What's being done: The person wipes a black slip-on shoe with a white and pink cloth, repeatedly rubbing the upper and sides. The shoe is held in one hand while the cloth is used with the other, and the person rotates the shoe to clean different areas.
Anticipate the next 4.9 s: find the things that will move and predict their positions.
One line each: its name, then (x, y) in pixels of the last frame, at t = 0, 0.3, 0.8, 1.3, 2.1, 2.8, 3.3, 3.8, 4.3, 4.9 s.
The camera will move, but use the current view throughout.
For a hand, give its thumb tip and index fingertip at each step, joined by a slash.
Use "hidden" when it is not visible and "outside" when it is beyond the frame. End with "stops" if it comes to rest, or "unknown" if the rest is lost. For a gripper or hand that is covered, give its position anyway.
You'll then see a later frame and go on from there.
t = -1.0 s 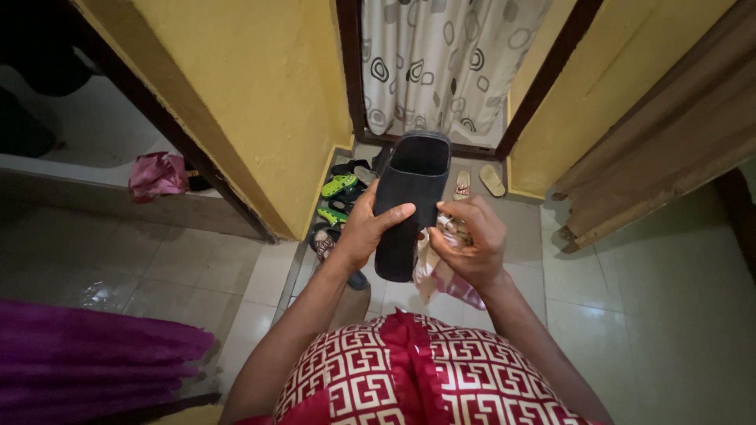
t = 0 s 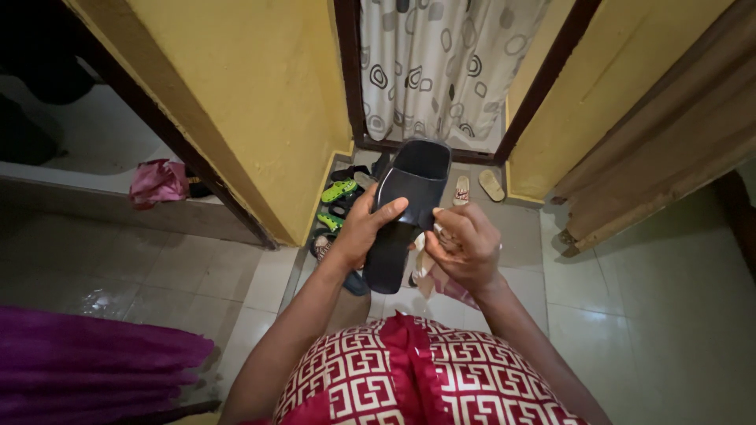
white and pink cloth: (439, 272) (438, 276) (437, 276) (437, 277) (434, 274) (433, 275) (443, 237) (435, 239) (441, 241) (464, 221)
left hand: (402, 202)/(405, 188) (408, 228)/(410, 190) (410, 225)/(414, 196) (412, 227)/(417, 197) (406, 222)/(414, 197) (411, 227)/(411, 191) (412, 232)/(415, 207) (394, 215)/(402, 208) (410, 226)/(414, 213) (396, 222)/(391, 195)
right hand: (427, 231)/(439, 211) (430, 231)/(443, 213) (428, 234)/(435, 220) (428, 234)/(436, 220) (425, 234)/(430, 221) (424, 237)/(432, 224) (450, 169)/(465, 169) (439, 177)/(446, 170) (462, 188)/(465, 174) (423, 203)/(415, 192)

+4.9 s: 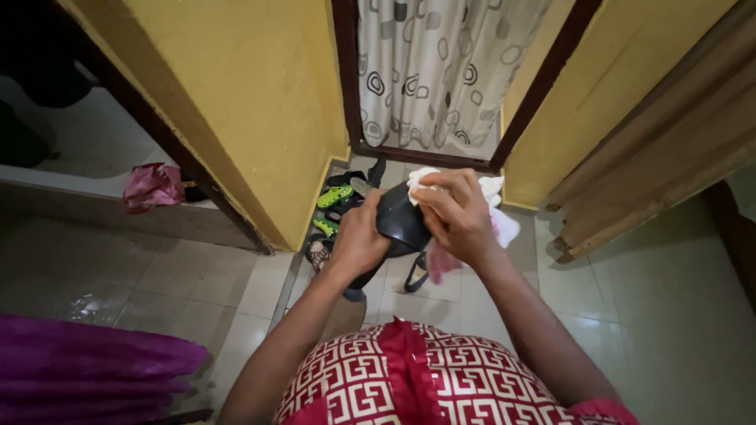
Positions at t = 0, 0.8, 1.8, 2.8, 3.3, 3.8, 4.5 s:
black slip-on sandal: (395, 227) (361, 239) (321, 262) outside outside outside outside
white and pink cloth: (463, 224) (422, 241) (418, 279) outside hidden hidden hidden
left hand: (396, 225)/(390, 198) (357, 242)/(353, 206) (325, 274)/(304, 262) outside outside outside outside
right hand: (422, 206)/(415, 195) (375, 234)/(361, 214) (402, 252)/(393, 234) outside outside outside outside

